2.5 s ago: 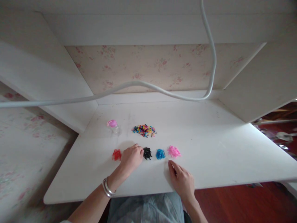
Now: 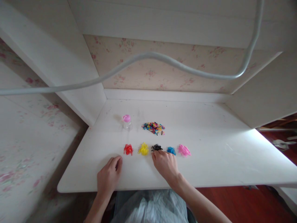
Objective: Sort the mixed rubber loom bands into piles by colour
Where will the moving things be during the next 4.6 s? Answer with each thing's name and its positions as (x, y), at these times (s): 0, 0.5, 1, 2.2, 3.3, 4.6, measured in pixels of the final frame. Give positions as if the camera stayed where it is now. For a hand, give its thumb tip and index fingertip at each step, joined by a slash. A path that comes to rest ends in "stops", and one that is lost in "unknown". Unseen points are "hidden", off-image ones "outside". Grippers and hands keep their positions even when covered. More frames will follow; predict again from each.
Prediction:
black loom band: hidden hidden (158, 134) (158, 149) hidden hidden
blue loom band: hidden hidden hidden hidden (163, 133) (161, 139)
left hand: (120, 161)/(121, 158) (123, 156)/(123, 155) (159, 138)/(158, 137) (156, 151)/(157, 154) (124, 161)/(124, 159) (124, 161)/(125, 159)
right hand: (155, 153)/(156, 158) (165, 162)/(169, 172) (174, 164)/(177, 175) (173, 165)/(177, 175) (164, 136)/(163, 137) (166, 142)/(163, 144)

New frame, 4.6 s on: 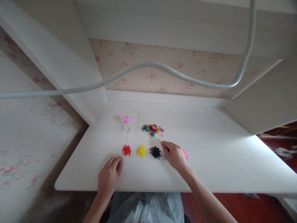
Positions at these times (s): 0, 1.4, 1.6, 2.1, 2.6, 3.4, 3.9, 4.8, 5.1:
blue loom band: hidden hidden hidden (153, 132) (153, 135) (170, 151) hidden hidden hidden
left hand: (122, 162)/(123, 159) (142, 148)/(142, 148) (154, 142)/(152, 143) (155, 135)/(153, 136) (152, 133)/(151, 135) (169, 151)/(166, 155) (129, 155)/(128, 154) (117, 160)/(117, 158) (118, 160)/(117, 158)
right hand: (164, 144)/(161, 146) (165, 169)/(163, 172) (173, 173)/(169, 172) (173, 172)/(169, 170) (173, 172)/(170, 171) (173, 172)/(169, 171) (170, 153)/(167, 154) (158, 132)/(159, 133) (162, 133)/(162, 135)

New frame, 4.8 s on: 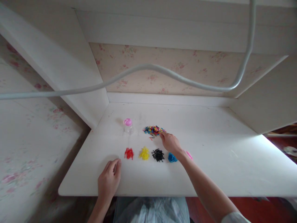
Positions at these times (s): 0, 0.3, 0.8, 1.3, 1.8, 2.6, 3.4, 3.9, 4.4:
blue loom band: (161, 131) (164, 133) (170, 138) (176, 150) hidden hidden hidden hidden hidden
red loom band: hidden hidden (167, 142) (167, 142) (167, 142) (169, 142) (138, 146) hidden hidden
left hand: (120, 164)/(120, 161) (121, 164)/(120, 162) (121, 164)/(121, 162) (122, 164)/(121, 162) (127, 163)/(127, 160) (170, 143)/(167, 142) (138, 150)/(137, 148) (127, 156)/(126, 154) (117, 168)/(118, 165)
right hand: (161, 135)/(161, 135) (165, 135)/(164, 137) (176, 141)/(172, 140) (181, 153)/(179, 156) (181, 159)/(179, 161) (188, 171)/(183, 168) (185, 172)/(182, 169) (182, 169)/(178, 167) (154, 142)/(153, 140)

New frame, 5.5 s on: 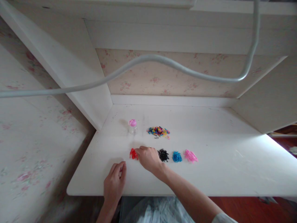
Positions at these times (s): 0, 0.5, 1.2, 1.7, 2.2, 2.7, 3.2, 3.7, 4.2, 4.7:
black loom band: (156, 138) (156, 138) (157, 139) (159, 149) hidden hidden hidden hidden hidden hidden
pink loom band: (168, 138) (168, 138) (168, 138) (168, 138) (168, 138) (170, 137) (168, 137) (167, 139) (188, 146) hidden
left hand: (125, 167)/(125, 163) (146, 152)/(147, 152) (158, 140)/(157, 141) (162, 149)/(161, 153) (133, 156)/(132, 155) (127, 165)/(127, 163) (128, 165)/(128, 162) (128, 165)/(128, 163) (129, 166)/(129, 163) (137, 165)/(137, 163)
right hand: (140, 153)/(139, 156) (181, 167)/(177, 165) (191, 172)/(186, 169) (190, 172)/(185, 169) (182, 153)/(179, 152) (172, 139)/(170, 136) (170, 139)/(167, 135) (169, 139)/(168, 139) (191, 146)/(187, 146) (206, 157)/(202, 156)

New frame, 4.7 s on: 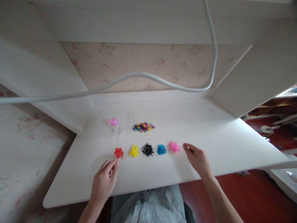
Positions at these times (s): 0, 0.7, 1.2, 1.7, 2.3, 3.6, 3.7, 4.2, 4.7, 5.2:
red loom band: hidden (144, 132) (135, 139) (129, 147) (127, 149) hidden hidden hidden hidden hidden
yellow loom band: hidden hidden hidden hidden hidden (152, 128) (145, 133) (129, 147) hidden hidden
left hand: (118, 165)/(119, 162) (146, 136)/(146, 135) (135, 139)/(135, 139) (130, 147)/(131, 149) (127, 149)/(128, 153) (102, 168)/(102, 165) (102, 168)/(102, 164) (101, 168)/(102, 165) (101, 167)/(103, 165) (127, 147)/(128, 147)
right hand: (185, 146)/(183, 146) (185, 153)/(183, 152) (185, 154)/(182, 152) (184, 154)/(182, 152) (187, 149)/(185, 149) (153, 127)/(153, 128) (147, 133)/(146, 133) (129, 146)/(131, 149) (139, 142)/(139, 147) (167, 163)/(163, 162)

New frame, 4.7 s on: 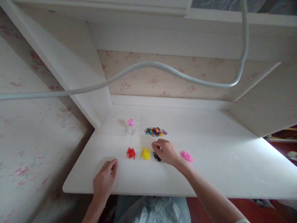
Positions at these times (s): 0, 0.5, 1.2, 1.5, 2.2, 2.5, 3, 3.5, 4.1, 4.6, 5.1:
blue loom band: hidden hidden hidden hidden (148, 131) (148, 131) (147, 130) (147, 131) (175, 152) (175, 154) hidden
left hand: (117, 163)/(117, 161) (141, 148)/(142, 148) (142, 147)/(142, 151) (148, 140)/(147, 142) (148, 133)/(147, 133) (149, 133)/(146, 132) (148, 131)/(145, 132) (147, 131)/(145, 132) (175, 154)/(171, 157) (172, 157)/(171, 159) (139, 156)/(138, 154)
right hand: (154, 145)/(154, 150) (181, 171)/(176, 170) (178, 169)/(174, 169) (179, 169)/(174, 169) (179, 170)/(174, 169) (178, 170)/(174, 170) (179, 170)/(174, 170) (178, 170)/(174, 170) (179, 170)/(174, 171) (179, 171)/(175, 173) (178, 164)/(172, 165)

